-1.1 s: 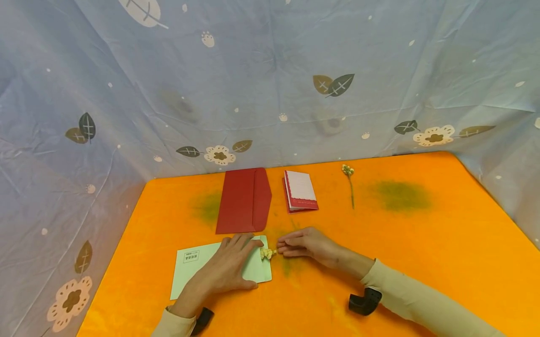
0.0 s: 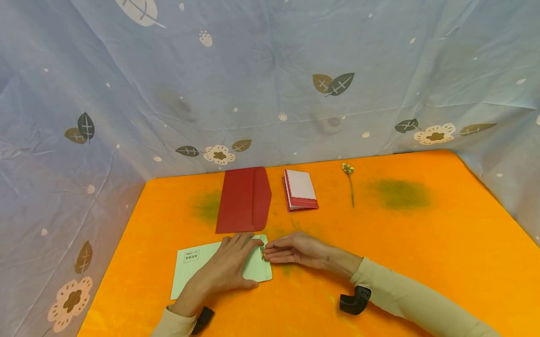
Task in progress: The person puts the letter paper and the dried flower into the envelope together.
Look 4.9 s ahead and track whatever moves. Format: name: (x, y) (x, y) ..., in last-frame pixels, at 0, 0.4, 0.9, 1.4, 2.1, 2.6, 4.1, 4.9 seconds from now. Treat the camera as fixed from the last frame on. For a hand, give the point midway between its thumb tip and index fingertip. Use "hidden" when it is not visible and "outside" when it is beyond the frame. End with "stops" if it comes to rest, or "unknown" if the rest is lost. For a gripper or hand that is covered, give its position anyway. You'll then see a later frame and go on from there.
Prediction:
left hand: (264, 266) (263, 266) (263, 266) (263, 267) (263, 266) (263, 269) (258, 201) (257, 194)
right hand: (271, 247) (266, 250) (265, 251) (263, 252) (274, 238) (277, 218) (263, 196) (260, 196)

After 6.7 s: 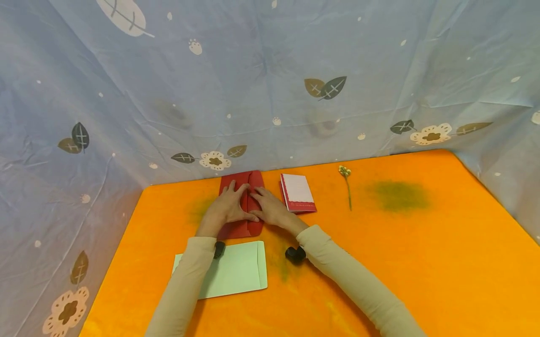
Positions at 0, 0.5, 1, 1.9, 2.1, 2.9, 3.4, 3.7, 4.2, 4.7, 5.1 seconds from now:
pink and red folded letter paper: (298, 193) (298, 193) (298, 193) (298, 193) (297, 196) (297, 198) (295, 197) (291, 194) (277, 191) (265, 193) (261, 195)
right hand: (252, 203) (254, 197) (274, 190) (309, 188) (308, 191) (306, 192) (306, 192) (304, 187) (290, 184) (278, 188) (273, 190)

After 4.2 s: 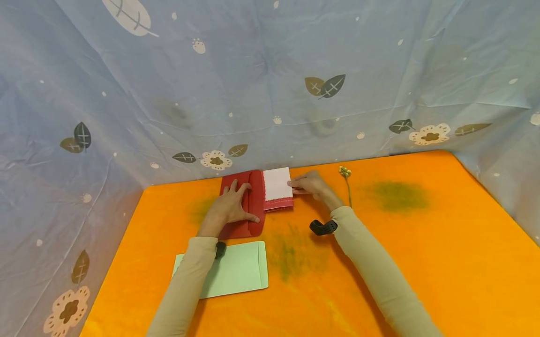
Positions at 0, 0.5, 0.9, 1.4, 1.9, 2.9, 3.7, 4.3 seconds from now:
pink and red folded letter paper: (278, 189) (266, 191) (262, 193) (261, 193) (258, 194) (252, 195) (248, 187) hidden
right hand: (291, 183) (279, 187) (274, 189) (271, 189) (267, 189) (256, 194) stops

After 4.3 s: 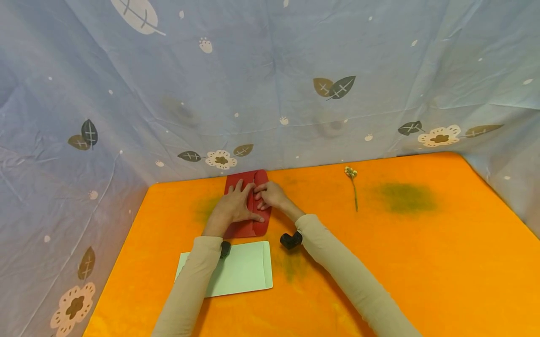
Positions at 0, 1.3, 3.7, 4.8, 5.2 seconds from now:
dried flower with thin stem: (354, 183) (354, 183) (338, 178) (288, 175) (273, 180)
right hand: (258, 193) (308, 176) (337, 175) (288, 173) (275, 177)

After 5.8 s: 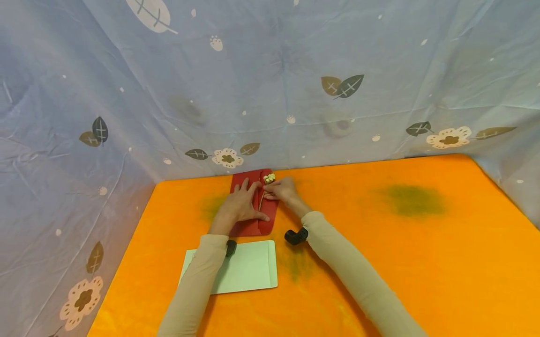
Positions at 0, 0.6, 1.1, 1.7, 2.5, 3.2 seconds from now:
right hand: (265, 187) (260, 191) (259, 193) (270, 176) (265, 175) (265, 177)

